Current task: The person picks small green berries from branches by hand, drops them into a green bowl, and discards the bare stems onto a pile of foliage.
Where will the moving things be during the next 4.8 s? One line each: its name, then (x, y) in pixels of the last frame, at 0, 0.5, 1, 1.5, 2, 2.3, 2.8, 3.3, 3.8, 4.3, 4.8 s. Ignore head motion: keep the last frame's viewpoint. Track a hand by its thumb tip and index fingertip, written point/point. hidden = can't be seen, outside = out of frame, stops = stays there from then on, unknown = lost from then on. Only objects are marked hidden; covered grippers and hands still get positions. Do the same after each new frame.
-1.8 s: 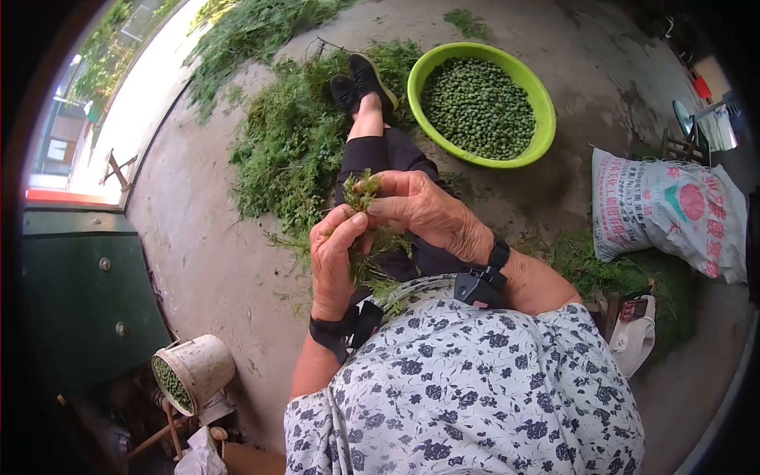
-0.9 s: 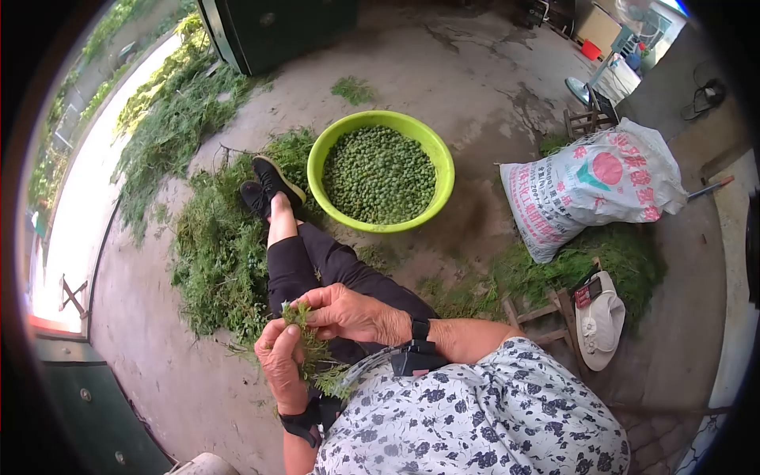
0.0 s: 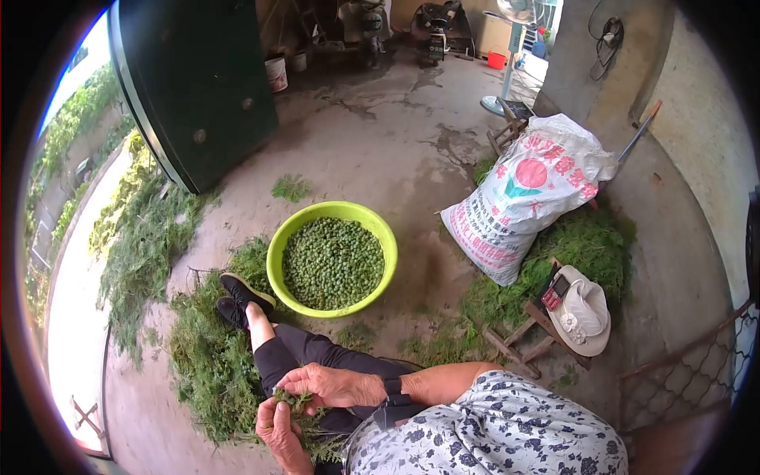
green cypress branch with berries: (304, 422) (304, 422) (304, 418) (301, 418) (299, 418) (293, 418) (294, 416) (301, 415) (286, 413) (273, 423) (270, 423)
left hand: (281, 405)/(283, 396) (284, 405)/(285, 399) (280, 401)/(282, 397) (277, 406)/(280, 403) (277, 405)/(278, 402) (266, 409)/(275, 405) (274, 408)/(283, 405) (289, 408)/(295, 407) (253, 415)/(260, 403) (237, 416)/(236, 405) (232, 419)/(228, 407)
right hand: (286, 388)/(276, 393) (292, 400)/(279, 394) (287, 392)/(277, 387) (284, 397)/(282, 391) (281, 403)/(273, 399) (283, 387)/(275, 388) (278, 375)/(271, 373) (283, 396)/(282, 398) (328, 260)/(326, 261) (309, 352)/(307, 353) (342, 427)/(336, 422)

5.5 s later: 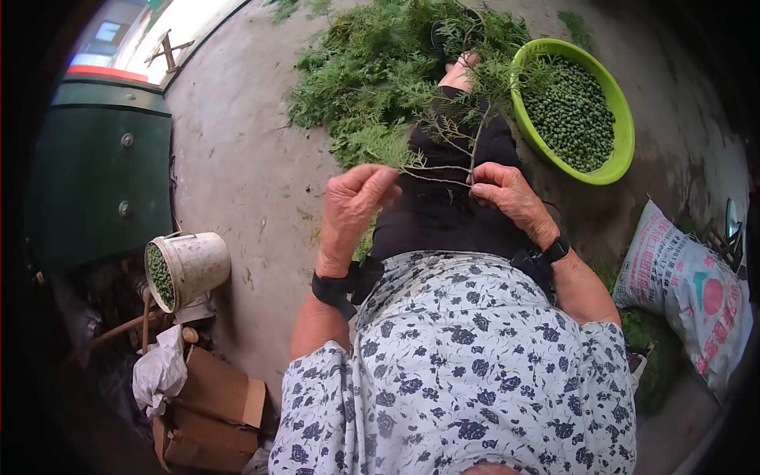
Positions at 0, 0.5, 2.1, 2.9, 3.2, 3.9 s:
green cypress branch with berries: (457, 119) (450, 90) hidden hidden hidden hidden
green cypress branch with berries: hidden hidden hidden hidden (359, 145) (363, 128)
left hand: (387, 171)/(395, 169) (435, 158)/(424, 134) (254, 147)/(261, 146) (362, 189)/(362, 190) (372, 179)/(368, 177) (362, 139)/(354, 130)
right hand: (474, 189)/(469, 185) (459, 182)/(453, 174) (469, 183)/(464, 181) (488, 161)/(491, 142) (486, 157)/(489, 141) (490, 144)/(491, 131)

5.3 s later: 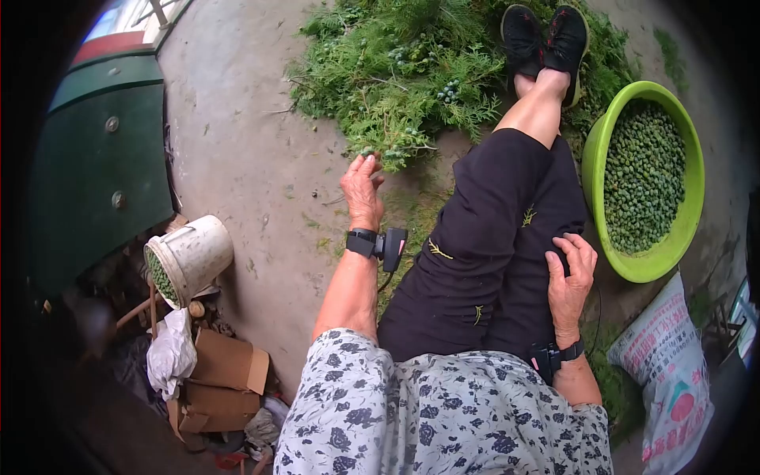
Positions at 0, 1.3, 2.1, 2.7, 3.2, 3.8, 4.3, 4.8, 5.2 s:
green cypress branch with berries: (389, 133) (384, 138) (412, 175) (451, 456) outside outside (485, 474) (490, 467) (487, 458)
left hand: (367, 157)/(370, 151) (286, 103)/(301, 82) (346, 220)/(345, 199) (390, 358)/(407, 309) (436, 417)/(430, 401) (447, 413)/(440, 407) (488, 402)/(493, 390) (496, 414)/(505, 406) (481, 383)/(482, 381)
right hand: (552, 255)/(559, 242) (485, 129)/(478, 125) (525, 146)/(513, 129) (480, 370)/(483, 353) (487, 456)/(497, 460) (504, 424)/(507, 414) (510, 409)/(521, 394) (532, 386)/(522, 378) (559, 426)/(563, 410)

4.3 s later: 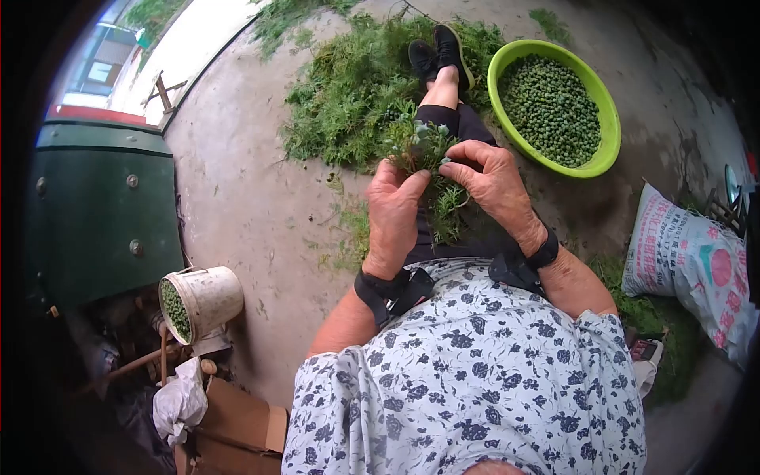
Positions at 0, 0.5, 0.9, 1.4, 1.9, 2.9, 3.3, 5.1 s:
green cypress branch with berries: (432, 176) (446, 191) (442, 193) (435, 196) (443, 190) (443, 196) (439, 197) (418, 197)
left hand: (425, 170)/(421, 157) (436, 174)/(443, 174) (418, 170)/(421, 173) (421, 170)/(421, 176) (425, 171)/(424, 173) (435, 180)/(442, 180) (435, 179)/(439, 179) (372, 168)/(384, 162)
right hand: (445, 170)/(447, 159) (456, 158)/(448, 161) (478, 143)/(472, 135) (438, 190)/(438, 173) (483, 142)/(473, 140) (468, 145)/(459, 148) (446, 176)/(445, 161) (612, 119)/(602, 110)

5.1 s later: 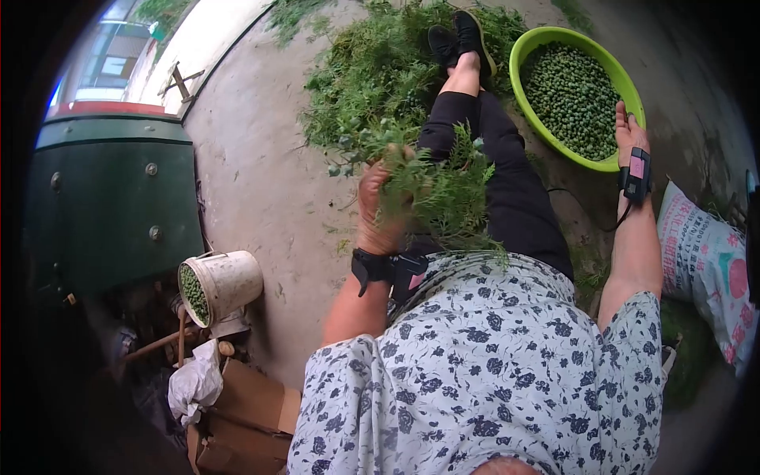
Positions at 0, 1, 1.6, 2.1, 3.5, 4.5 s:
green cypress branch with berries: (433, 188) (467, 190) (471, 191) (471, 200) (469, 203) (482, 209)
left hand: (385, 158)/(399, 152) (462, 164)/(442, 143) (455, 167)/(458, 162) (461, 170)/(464, 170) (457, 168)/(466, 170) (443, 160)/(459, 169)
right hand: (636, 113)/(627, 102) (473, 149)/(470, 135) (508, 118)/(502, 111) (467, 143)/(469, 140) (468, 167)/(470, 157) (593, 90)/(578, 88)

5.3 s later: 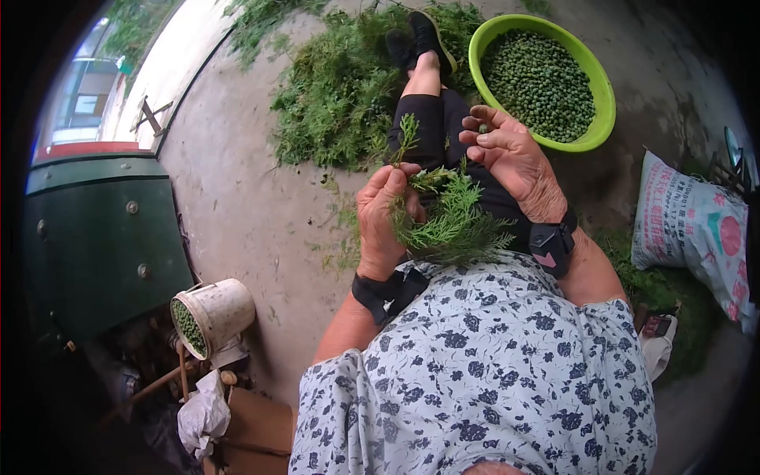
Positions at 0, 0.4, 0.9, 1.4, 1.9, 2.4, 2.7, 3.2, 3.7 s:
green cypress branch with berries: (446, 214) (439, 203) (439, 194) (449, 193) (445, 198) (453, 204) (452, 207) (450, 200) (443, 209)
left hand: (395, 169)/(416, 170) (404, 171)/(410, 161) (420, 177)/(407, 148) (438, 182)/(425, 153) (415, 180)/(416, 169) (419, 182)/(425, 168) (421, 184)/(425, 170) (428, 186)/(428, 174) (419, 189)/(424, 180)
right hand: (480, 117)/(471, 115) (448, 149)/(439, 142) (446, 157)/(437, 151) (452, 149)/(446, 149) (513, 124)/(509, 121) (553, 84)/(543, 80) (468, 157)/(458, 148) (475, 145)/(471, 139) (445, 173)/(439, 169)

